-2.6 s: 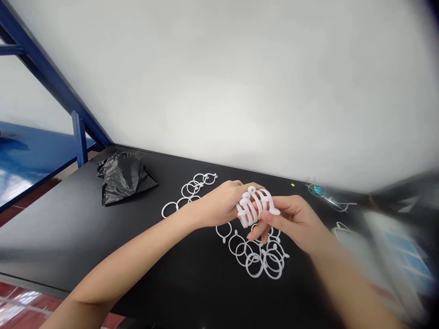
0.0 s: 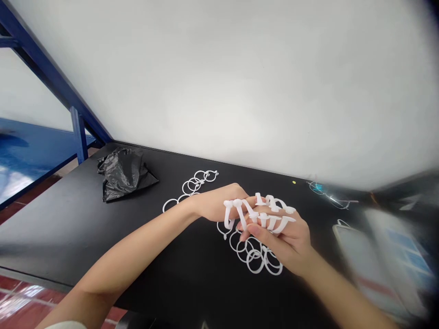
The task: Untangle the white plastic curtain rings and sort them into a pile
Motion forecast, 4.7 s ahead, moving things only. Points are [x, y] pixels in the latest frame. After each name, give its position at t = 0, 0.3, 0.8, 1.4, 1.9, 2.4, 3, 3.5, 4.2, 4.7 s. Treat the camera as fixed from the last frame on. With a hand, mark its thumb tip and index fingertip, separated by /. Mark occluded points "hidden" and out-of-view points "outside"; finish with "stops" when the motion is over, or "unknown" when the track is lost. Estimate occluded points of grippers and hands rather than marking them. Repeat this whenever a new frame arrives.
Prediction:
large bunch of white curtain rings: [261, 214] [266, 199] [272, 200] [269, 200] [273, 192] [274, 194] [268, 198] [275, 191] [275, 192] [196, 186]
left hand: [252, 219]/[234, 222] [251, 195]/[240, 203] [245, 198]/[238, 207] [247, 193]/[239, 203] [251, 188]/[240, 198] [254, 184]/[242, 195] [250, 192]/[259, 186] [254, 191]/[247, 192] [242, 191]/[234, 194] [204, 152]/[203, 159]
right hand: [250, 226]/[243, 242] [255, 204]/[249, 222] [260, 206]/[251, 227] [249, 212]/[251, 224] [260, 199]/[260, 219] [264, 201]/[263, 223] [242, 211]/[247, 219] [254, 196]/[250, 205] [260, 193]/[249, 203] [199, 192]/[203, 199]

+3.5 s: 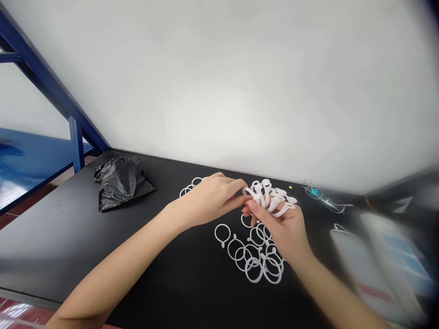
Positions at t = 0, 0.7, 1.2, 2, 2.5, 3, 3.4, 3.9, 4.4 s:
large bunch of white curtain rings: [270, 197] [270, 198] [193, 193] [190, 200] stops
bunch of white curtain rings: hidden [258, 229] [258, 229] [258, 229] [258, 229] [257, 238] [259, 223] [262, 228] [260, 218]
left hand: [250, 197]/[243, 198] [238, 197]/[230, 201] [200, 159]/[200, 166] [213, 181]/[210, 174] [228, 204]/[228, 203] [226, 226]/[232, 229] [233, 237]/[231, 236] [234, 234]/[235, 236] [240, 208]/[241, 198]
right hand: [249, 202]/[246, 211] [255, 199]/[245, 209] [196, 199]/[200, 206] [230, 201]/[228, 202] [255, 216]/[251, 215] [258, 234]/[253, 235] [260, 217]/[258, 217] [268, 225]/[263, 226] [264, 216]/[262, 217]

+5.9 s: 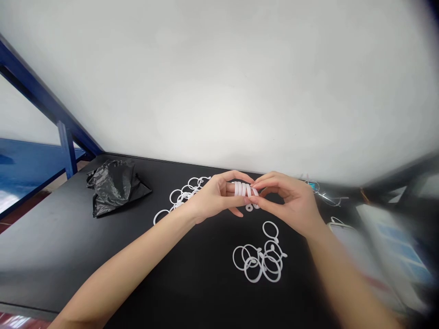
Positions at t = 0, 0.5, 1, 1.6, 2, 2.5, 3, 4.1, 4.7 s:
bunch of white curtain rings: [246, 193] [240, 192] [251, 187] [252, 197] [251, 197] [252, 207] [255, 200] [245, 199] [244, 198]
left hand: [254, 201]/[255, 185] [249, 185]/[252, 181] [254, 208]/[266, 218] [257, 220]/[271, 234] [254, 223]/[262, 236] [250, 220]/[241, 196] [256, 222]/[264, 174] [230, 197]/[246, 189] [227, 197]/[243, 192]
right hand: [254, 200]/[254, 192] [260, 193]/[263, 197] [255, 194]/[231, 192] [251, 187]/[239, 186] [259, 215]/[242, 190] [250, 215]/[244, 209] [242, 202]/[250, 200] [240, 203]/[244, 212] [239, 201]/[242, 209]

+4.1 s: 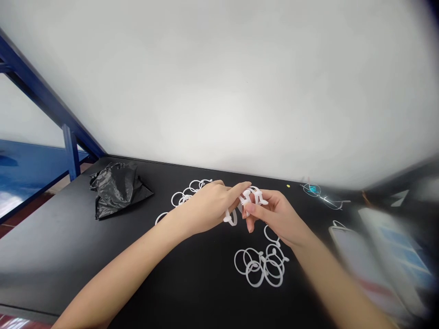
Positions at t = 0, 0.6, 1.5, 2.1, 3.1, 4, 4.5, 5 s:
bunch of white curtain rings: [247, 202] [246, 202] [238, 204] [233, 206] [233, 204] [238, 208] [235, 208] [238, 211]
left hand: [232, 200]/[247, 192] [229, 200]/[245, 195] [227, 202]/[232, 201] [228, 207]/[240, 203] [240, 211]/[256, 196] [240, 208]/[237, 212] [248, 208]/[241, 220] [242, 208]/[252, 211]
right hand: [242, 206]/[246, 215] [241, 204]/[243, 212] [239, 211]/[231, 216] [221, 225]/[226, 220] [225, 220]/[226, 222] [236, 218]/[229, 236] [235, 227]/[224, 233] [246, 224]/[225, 239]

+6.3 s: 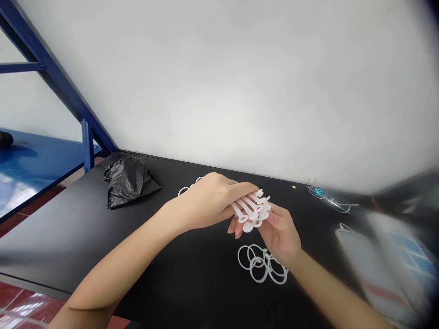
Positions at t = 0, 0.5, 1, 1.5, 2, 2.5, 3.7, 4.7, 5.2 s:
bunch of white curtain rings: [252, 210] [252, 215] [253, 220] [251, 221] [253, 224] [253, 225] [242, 205] [193, 197] hidden
left hand: [243, 198]/[254, 196] [245, 199]/[264, 199] [238, 199]/[261, 192] [237, 199]/[254, 196] [244, 202]/[257, 200] [247, 206]/[259, 200] [235, 196]/[255, 198] [201, 161]/[209, 149] [240, 205]/[242, 197]
right hand: [263, 211]/[244, 233] [264, 220]/[244, 237] [273, 208]/[256, 237] [260, 214]/[255, 242] [260, 220]/[243, 233] [264, 220]/[244, 233] [233, 221]/[234, 228] [206, 206]/[203, 202] [280, 251]/[278, 248]

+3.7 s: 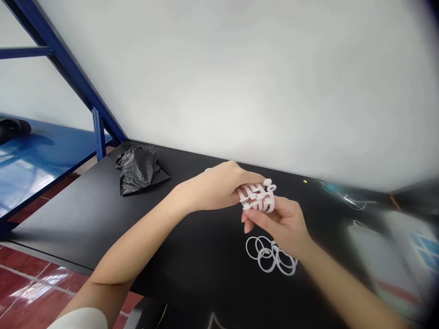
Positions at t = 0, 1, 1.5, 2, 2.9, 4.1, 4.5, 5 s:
bunch of white curtain rings: [257, 196] [202, 187] hidden hidden [202, 192] stops
small bunch of white curtain rings: [286, 260] [286, 260] [286, 260] [289, 246] [293, 241] [300, 253] [287, 240] [286, 236]
three white curtain rings: [261, 252] [261, 252] [261, 252] [261, 252] [263, 252] [262, 245] [263, 216] [272, 213]
left hand: [248, 188]/[268, 190] [214, 151]/[221, 138] [252, 197]/[253, 189] [230, 195]/[227, 201] [258, 236]/[254, 236] [259, 236]/[269, 235] [258, 213]/[263, 217] [274, 193]/[288, 198]
right hand: [246, 212]/[247, 220] [216, 197]/[212, 193] [290, 244]/[288, 241] [287, 242]/[279, 230] [283, 225]/[280, 223] [299, 247]/[297, 247] [290, 235]/[284, 234] [285, 228]/[283, 231]

